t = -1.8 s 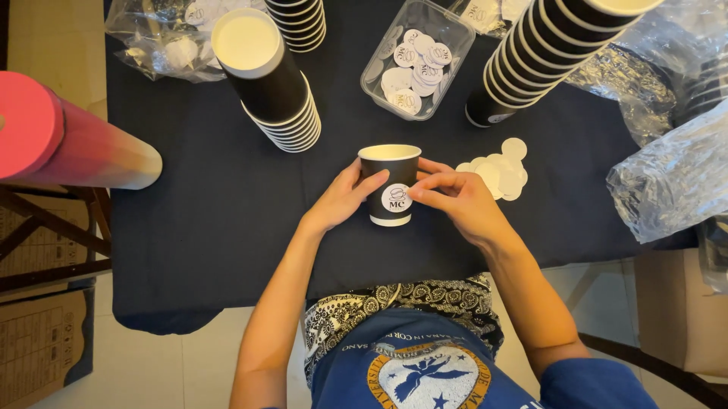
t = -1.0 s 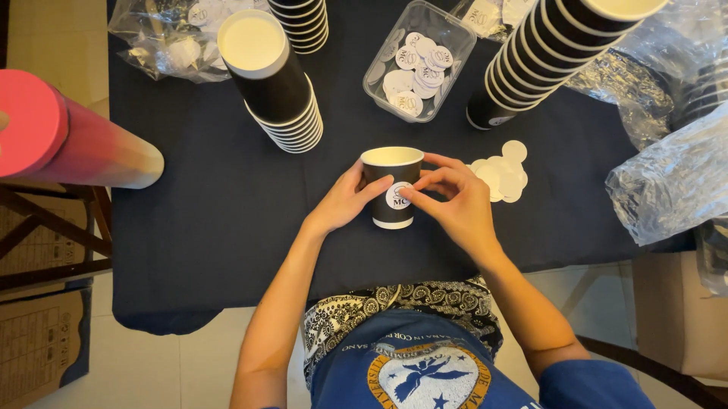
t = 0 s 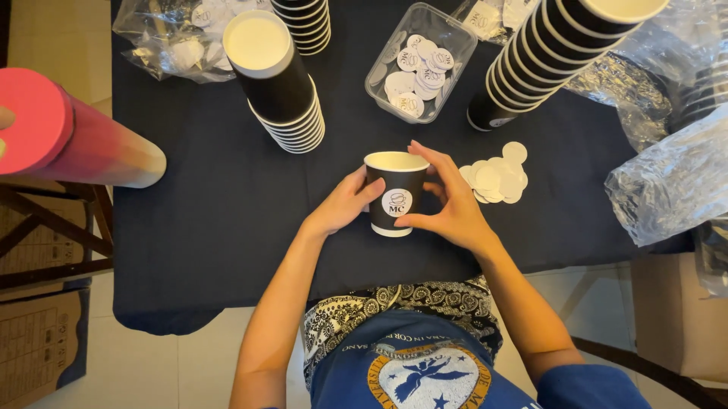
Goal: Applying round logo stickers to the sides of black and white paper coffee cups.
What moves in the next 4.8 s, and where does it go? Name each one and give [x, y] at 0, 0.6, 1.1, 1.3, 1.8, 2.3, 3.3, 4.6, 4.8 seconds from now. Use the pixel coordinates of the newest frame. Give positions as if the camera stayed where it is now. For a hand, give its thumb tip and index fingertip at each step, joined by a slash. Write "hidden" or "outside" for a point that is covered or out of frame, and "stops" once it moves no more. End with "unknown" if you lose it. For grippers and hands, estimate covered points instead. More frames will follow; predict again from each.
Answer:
black paper cup: [395, 192] [431, 171] outside outside outside stops
short stack of black paper cups: [286, 109] [286, 109] [286, 109] [286, 113] [292, 111] [350, 148] [349, 151] [302, 115] [300, 126]
black paper cup: [270, 67] [270, 67] [270, 67] [271, 70] [283, 86] [387, 156] [383, 148] [345, 27] [296, 71]
left hand: [390, 186]/[394, 167] [417, 231]/[398, 144] [334, 124]/[237, 109] [336, 122]/[242, 101] [326, 123]/[261, 99] [372, 156]/[340, 123] [377, 173]/[342, 126] [344, 126]/[232, 75] [335, 122]/[258, 70]
right hand: [394, 224]/[413, 143] [415, 199]/[465, 130] outside outside [547, 62]/[657, 18] [344, 177]/[391, 120] [347, 172]/[377, 114] [298, 42]/outside [263, 94]/[298, 18]

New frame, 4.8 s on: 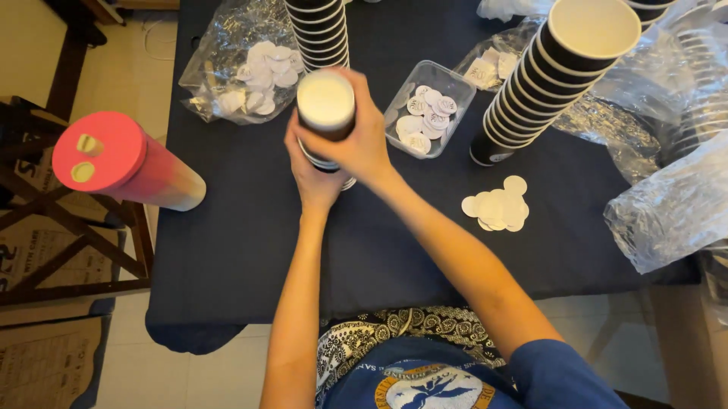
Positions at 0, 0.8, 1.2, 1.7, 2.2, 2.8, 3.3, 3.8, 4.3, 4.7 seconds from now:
short stack of black paper cups: [326, 157] [343, 162] [342, 162] [342, 159] [344, 146] [328, 144] stops
black paper cup: [326, 111] [340, 120] [336, 117] [337, 117] [346, 85] [394, 201] [385, 189] [398, 181] [400, 175] [400, 175]
round MC logo sticker: hidden hidden hidden hidden hidden hidden hidden [427, 123] [436, 246] [427, 249]
black paper cup: hidden hidden hidden hidden [343, 139] [322, 119] stops
left hand: [355, 154]/[293, 112] [368, 158]/[314, 111] [368, 155]/[323, 116] [355, 151]/[315, 127] [373, 153]/[328, 116] [424, 237]/[354, 151] [392, 189]/[371, 162] [416, 212]/[375, 160] [432, 255]/[440, 250] [418, 259]/[418, 249]
right hand: [298, 129]/[330, 72] [316, 132]/[328, 83] [312, 132]/[317, 84] [304, 128]/[342, 83] [323, 103]/[333, 47] [418, 181]/[396, 191] [415, 148]/[416, 132] [416, 128]/[423, 121] [435, 249]/[439, 236] [422, 266]/[430, 244]

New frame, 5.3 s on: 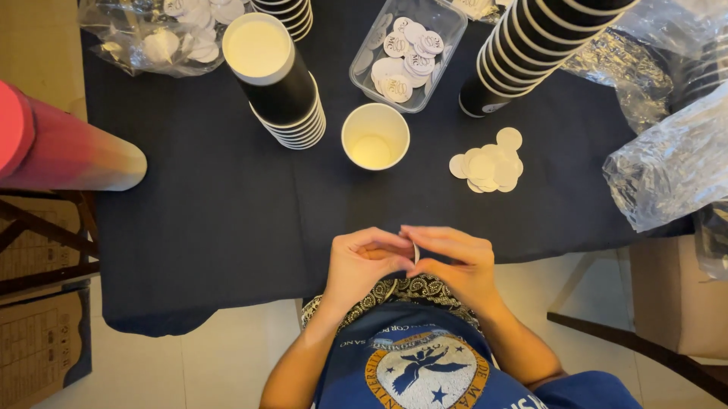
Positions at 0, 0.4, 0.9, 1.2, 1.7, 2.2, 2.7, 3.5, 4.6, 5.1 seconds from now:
round MC logo sticker: [415, 251] [411, 240] [408, 237] [406, 240] [408, 236] [401, 215] [403, 218] [427, 196] [416, 230] [441, 220]
left hand: [416, 263]/[409, 241] [408, 249]/[405, 236] [416, 255]/[406, 236] [411, 248]/[404, 235] [409, 243]/[406, 235] [394, 229]/[390, 225] [397, 231]/[388, 235] [381, 197]/[326, 131] [401, 239]/[398, 237] [365, 213]/[357, 184]
right hand: [402, 268]/[407, 236] [407, 263]/[411, 238] [403, 261]/[409, 240] [400, 264]/[407, 243] [406, 240]/[407, 236] [490, 169]/[500, 169] [408, 234]/[408, 232] [440, 199]/[439, 198] [438, 215]/[438, 205] [457, 224]/[462, 222]

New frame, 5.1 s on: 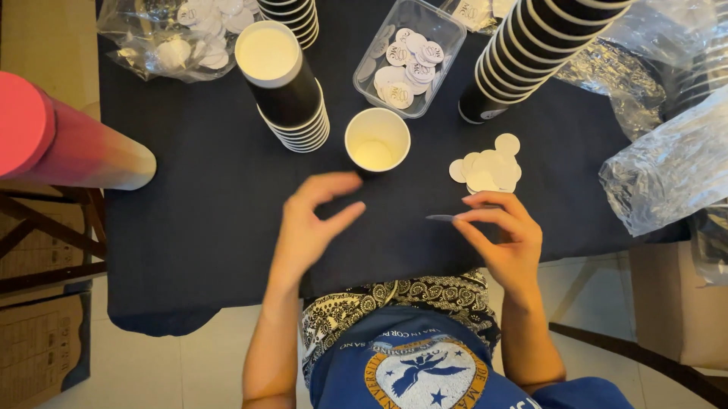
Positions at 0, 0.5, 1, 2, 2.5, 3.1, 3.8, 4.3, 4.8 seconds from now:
black paper cup: [378, 141] [383, 156] [395, 195] [396, 203] [402, 200] [403, 201] [403, 199] [415, 208] [413, 198]
round MC logo sticker: [440, 217] [409, 229] [426, 226] [423, 226] [421, 227] [412, 214] [413, 214] [419, 227] [426, 210]
left hand: [366, 209]/[358, 181] [403, 192]/[369, 136] [419, 212]/[400, 177] [409, 208]/[401, 181] [402, 189]/[388, 167] [400, 185]/[394, 173] [401, 190]/[388, 175] [415, 201]/[405, 177] [409, 204]/[400, 181]
right hand: [455, 220]/[460, 218] [421, 232]/[425, 227] [438, 223]/[442, 232] [445, 276]/[448, 273] [433, 225]/[438, 226] [425, 217]/[430, 214] [415, 214]/[434, 208] [418, 211]/[436, 159] [425, 202]/[435, 154]

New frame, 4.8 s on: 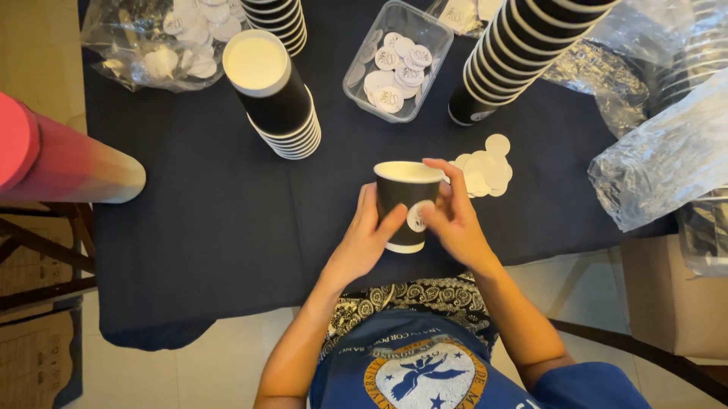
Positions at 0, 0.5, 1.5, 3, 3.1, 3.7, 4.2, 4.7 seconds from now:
short stack of black paper cups: [281, 114] [281, 114] [280, 114] [300, 114] stops
black paper cup: [407, 204] [414, 201] outside outside outside outside hidden hidden
black paper cup: [267, 83] [267, 83] [270, 81] [417, 116] [416, 137] [373, 169] [392, 174] [395, 167]
round MC logo sticker: hidden hidden hidden hidden hidden hidden [392, 82] [442, 200]
left hand: [403, 211]/[394, 188] [395, 209]/[395, 174] [323, 114]/[209, 96] [335, 155]/[247, 126] [399, 204]/[323, 130] [370, 157]/[358, 132] [405, 207]/[387, 144] [399, 245]/[393, 231]
right hand: [419, 208]/[427, 161] [405, 239]/[429, 157] outside [456, 106]/[426, 88] [464, 118]/[422, 115] [390, 104]/[376, 83] [389, 93]/[390, 77] [438, 211]/[460, 178]

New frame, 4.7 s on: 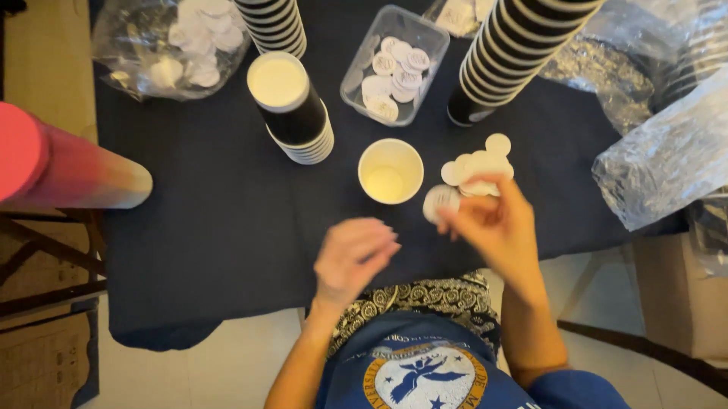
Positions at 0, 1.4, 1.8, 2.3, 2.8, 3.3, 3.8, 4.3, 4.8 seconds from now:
round MC logo sticker: [440, 204] [413, 257] [416, 251] [412, 245] [411, 245] [412, 237] [404, 228] [404, 235] [448, 231]
round white sticker backing: hidden hidden hidden hidden hidden [454, 211] [485, 155] stops
left hand: [397, 249]/[390, 236] [416, 264]/[409, 250] [415, 253]/[411, 245] [417, 254]/[412, 247] [413, 252]/[411, 246] [400, 246]/[397, 245] [394, 237]/[391, 240] [407, 247]/[396, 239] [408, 217]/[379, 134]
right hand: [436, 215]/[458, 182] [408, 274]/[408, 250] [408, 261]/[406, 238] [409, 264]/[413, 244] [413, 257]/[411, 244] [470, 205]/[465, 208] [438, 221]/[445, 216] [418, 241]/[414, 243] [460, 230]/[465, 233]

